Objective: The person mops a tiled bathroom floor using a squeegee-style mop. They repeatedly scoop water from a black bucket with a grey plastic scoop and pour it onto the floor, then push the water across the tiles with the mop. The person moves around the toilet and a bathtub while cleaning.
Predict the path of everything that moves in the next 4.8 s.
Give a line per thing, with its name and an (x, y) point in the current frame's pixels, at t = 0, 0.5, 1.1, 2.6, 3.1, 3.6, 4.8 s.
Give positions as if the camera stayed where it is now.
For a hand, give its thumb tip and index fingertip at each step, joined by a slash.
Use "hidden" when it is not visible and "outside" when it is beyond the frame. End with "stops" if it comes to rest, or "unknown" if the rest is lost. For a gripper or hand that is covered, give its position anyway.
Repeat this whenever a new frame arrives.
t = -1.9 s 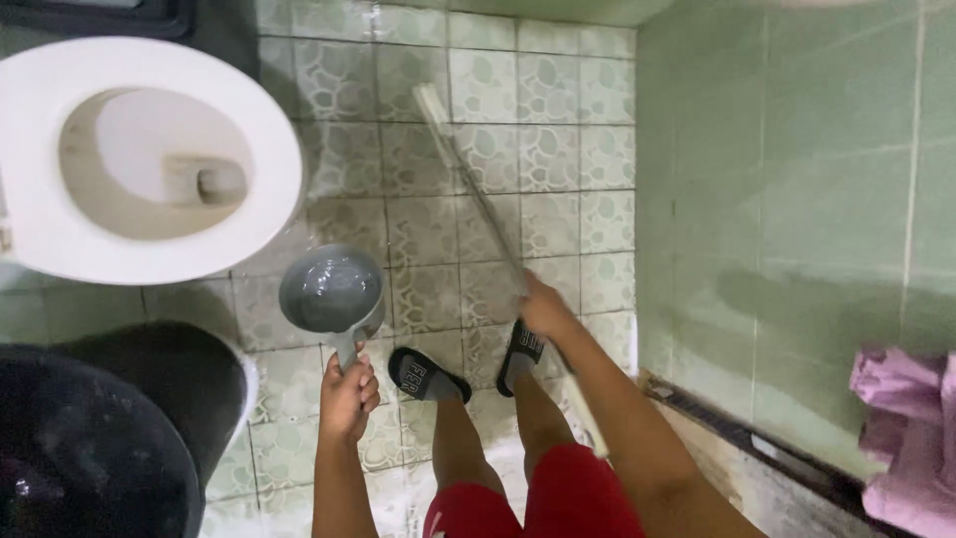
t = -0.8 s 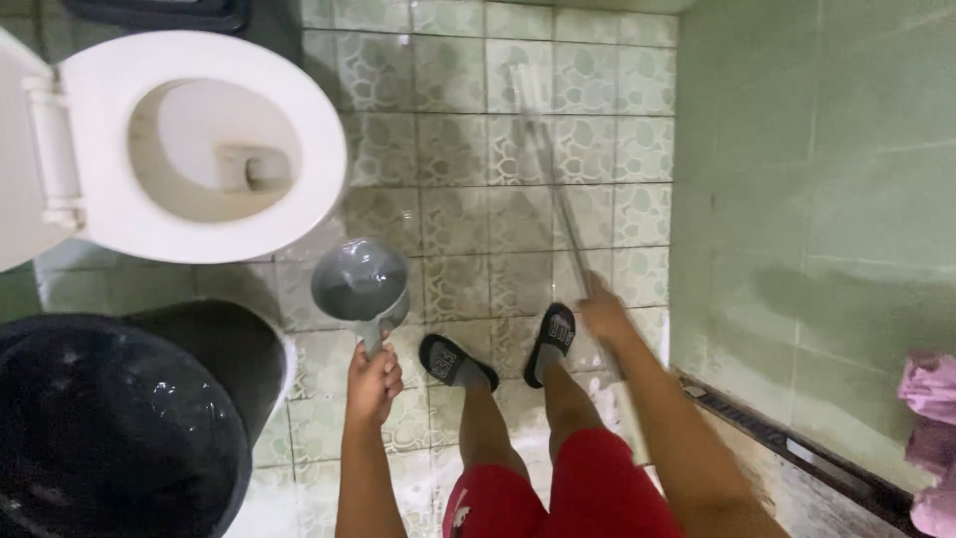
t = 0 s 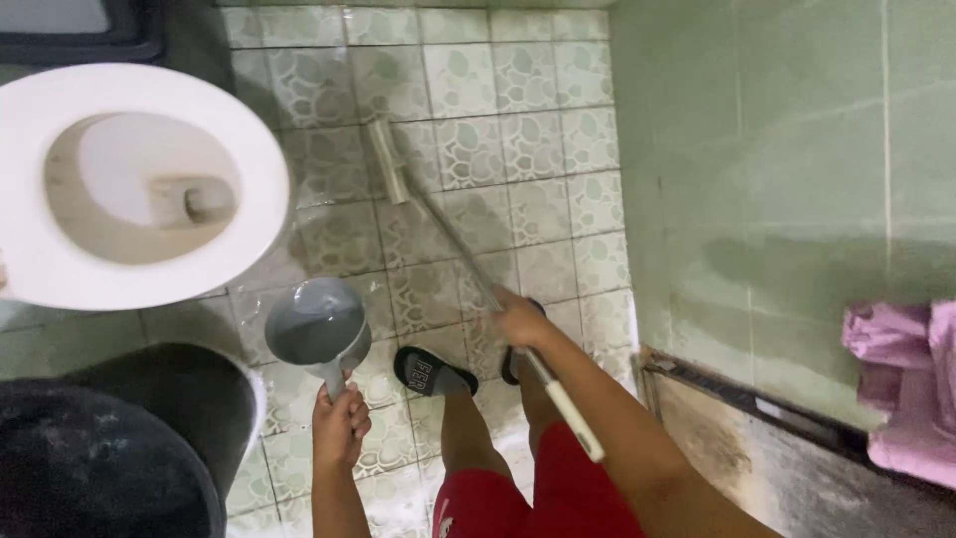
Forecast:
grey plastic scoop: (318, 326) (357, 300) (338, 303) (414, 201) (384, 282) (372, 434) outside
long-handled squeegee mop: (481, 281) (603, 278) (495, 296) (598, 176) (463, 178) (446, 330) outside
left hand: (352, 389)/(348, 373) (379, 366)/(376, 350) (367, 368)/(363, 350) (461, 265)/(451, 252) (443, 313)/(426, 311) (435, 433)/(425, 425) outside
right hand: (499, 323)/(495, 299) (592, 318)/(602, 302) (519, 335)/(519, 303) (586, 192)/(591, 166) (492, 212)/(479, 183) (502, 342)/(476, 320) (457, 536)/(417, 509)

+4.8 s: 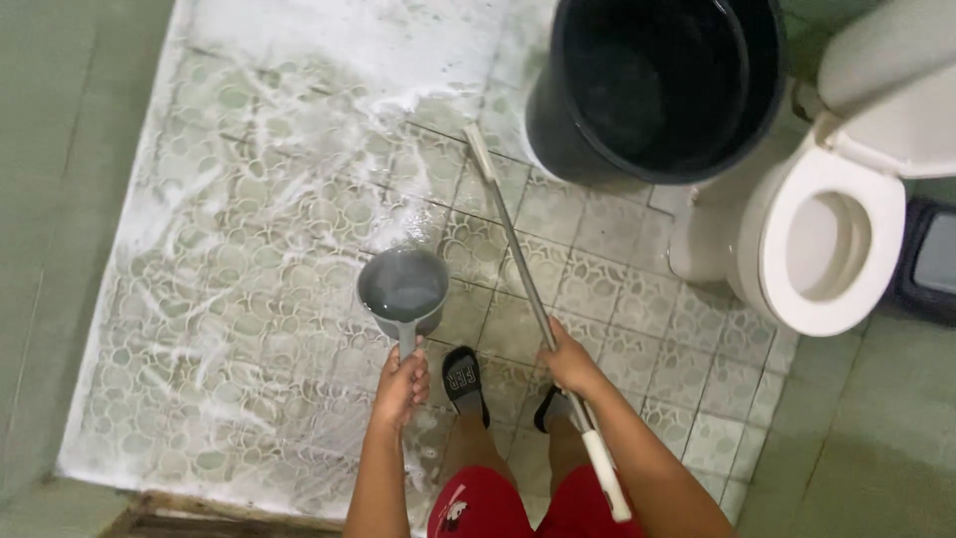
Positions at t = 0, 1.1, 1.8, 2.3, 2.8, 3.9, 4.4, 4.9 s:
grey plastic scoop: (403, 290) (434, 465) (450, 502) (348, 479) (504, 217) (624, 86) (617, 122) (535, 220)
long-handled squeegee mop: (535, 303) (540, 261) (450, 410) (493, 384) (516, 271) (499, 175) (488, 187) (441, 239)
left hand: (420, 350)/(419, 339) (507, 463)/(495, 456) (490, 491)/(498, 488) (406, 478)/(416, 478) (575, 286)/(534, 270) (474, 215)/(483, 231) (462, 215)/(468, 226) (409, 303)/(418, 305)
right hand: (537, 351)/(547, 316) (560, 285)/(557, 273) (525, 425)/(499, 400) (537, 406)/(512, 382) (521, 282)/(527, 270) (639, 131)/(636, 131) (661, 182)/(663, 176) (579, 240)/(581, 231)

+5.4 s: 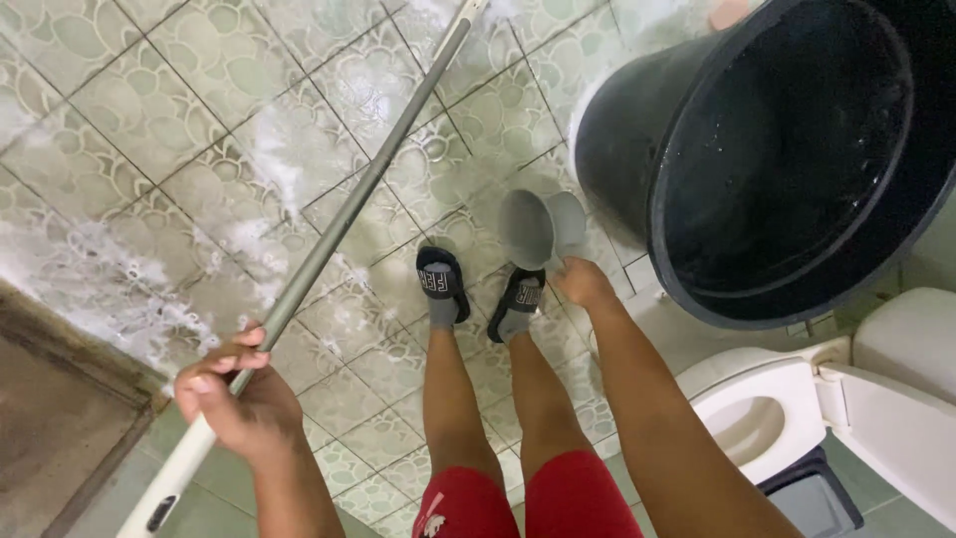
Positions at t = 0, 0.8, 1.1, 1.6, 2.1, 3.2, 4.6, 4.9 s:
grey plastic scoop: (541, 230) (644, 149) (814, 160) (729, 171) (685, 155) (389, 512) (312, 483) (367, 503)
long-handled squeegee mop: (321, 251) (407, 203) (476, 218) (521, 244) (390, 482) outside outside outside
left hand: (197, 380)/(225, 369) (317, 318)/(337, 320) (424, 311)/(436, 317) (476, 352)/(477, 333) outside outside outside outside
right hand: (555, 275)/(563, 270) (592, 244)/(612, 219) (716, 242)/(754, 221) (696, 232)/(694, 242) (676, 254)/(686, 251) (426, 505)/(427, 484) (362, 475)/(357, 463) (377, 495)/(379, 483)

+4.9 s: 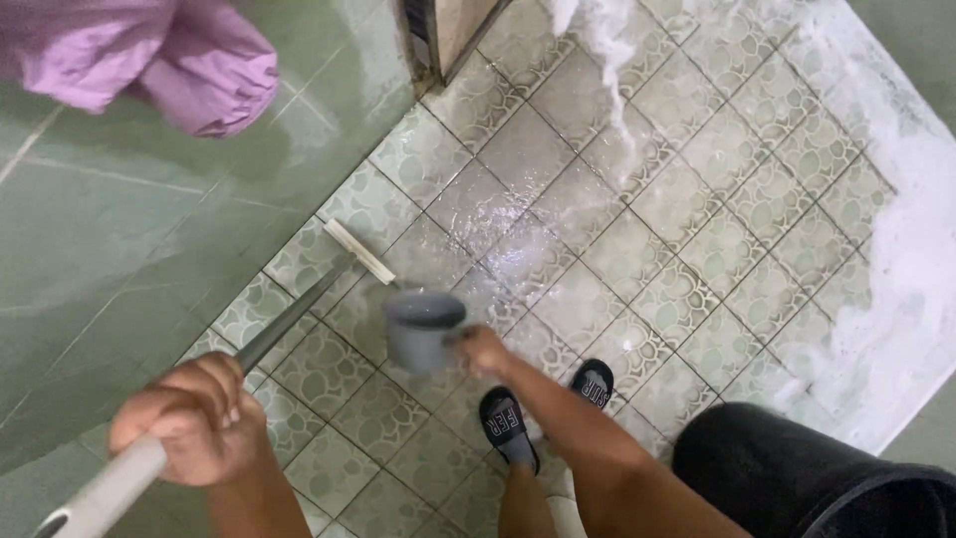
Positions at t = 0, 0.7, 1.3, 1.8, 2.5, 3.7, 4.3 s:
grey plastic scoop: (424, 330) (491, 244) (592, 133) (798, 344) outside (798, 406) (602, 145)
long-handled squeegee mop: (257, 347) (345, 315) (521, 261) (816, 364) outside (782, 335) (568, 69)
left hand: (172, 417)/(194, 422) (322, 353)/(322, 363) (517, 267)/(495, 312) (831, 382)/(766, 400) outside (753, 336)/(739, 368) (558, 67)/(533, 119)
right hand: (454, 341)/(450, 337) (518, 304)/(525, 276) (652, 148)/(653, 162) (760, 399)/(753, 397) (716, 522)/(712, 526) (772, 470)/(767, 464) (595, 190)/(594, 202)

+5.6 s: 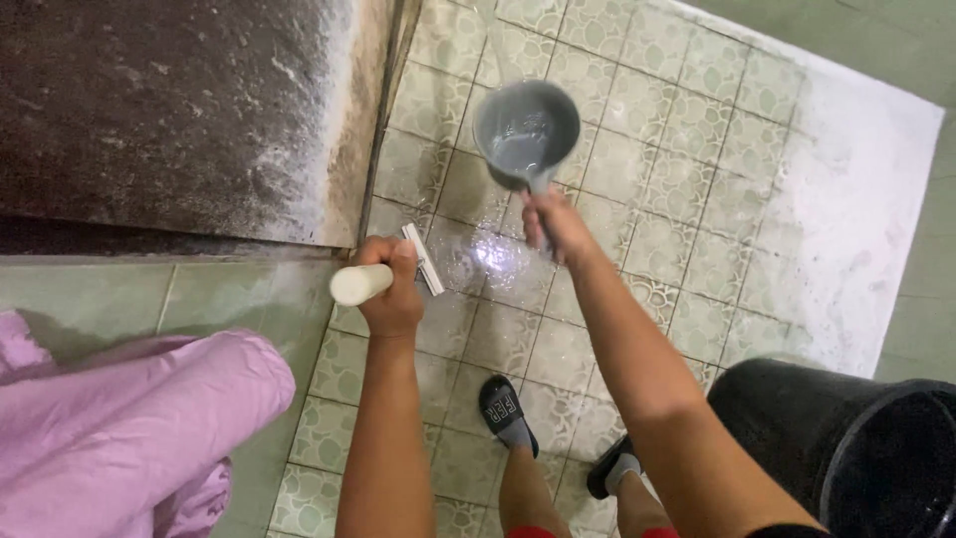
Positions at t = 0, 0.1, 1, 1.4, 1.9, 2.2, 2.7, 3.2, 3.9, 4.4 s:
grey plastic scoop: (526, 134) (532, 179) (583, 152) (705, 306) (920, 444) (827, 489) (825, 448) (879, 435) (412, 376) (548, 302)
long-handled squeegee mop: (391, 269) (402, 270) (459, 273) (622, 312) outside outside (875, 414) (680, 390) (370, 339) (428, 305)
left hand: (402, 240)/(402, 274) (417, 237)/(413, 270) (479, 244)/(467, 278) (653, 311)/(627, 340) outside/(935, 451) outside/(955, 479) (854, 426)/(850, 427) (625, 416)/(633, 418) (294, 481)/(306, 466) (346, 422)/(327, 406)
right hand: (524, 195)/(533, 208) (531, 239)/(539, 255) (598, 204)/(583, 210) (703, 358)/(687, 347) (859, 465)/(861, 452) (765, 486)/(768, 485) (803, 473)/(790, 484) (830, 477)/(836, 485) (437, 411)/(432, 403) (547, 350)/(554, 340)

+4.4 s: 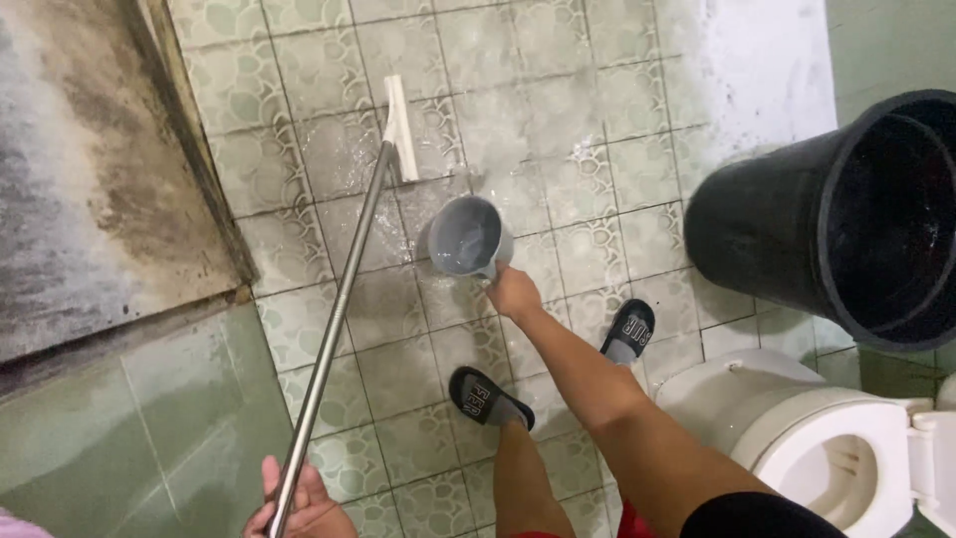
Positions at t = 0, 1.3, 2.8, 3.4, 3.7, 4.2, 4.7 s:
grey plastic scoop: (469, 239) (915, 221) (369, 239) (312, 172) outside (513, 12) (592, 112)
long-handled squeegee mop: (338, 314) (900, 169) (236, 271) (177, 156) (292, 16) outside outside
left hand: (308, 480)/(279, 475) (900, 219)/(880, 222) (90, 381)/(150, 378) (93, 278)/(119, 285) (208, 104)/(236, 125) outside outside
right hand: (493, 289)/(497, 273) (854, 263)/(867, 262) (414, 322)/(413, 295) (367, 214)/(366, 216) (467, 10)/(470, 21) (542, 70)/(538, 67) (598, 144)/(588, 150)

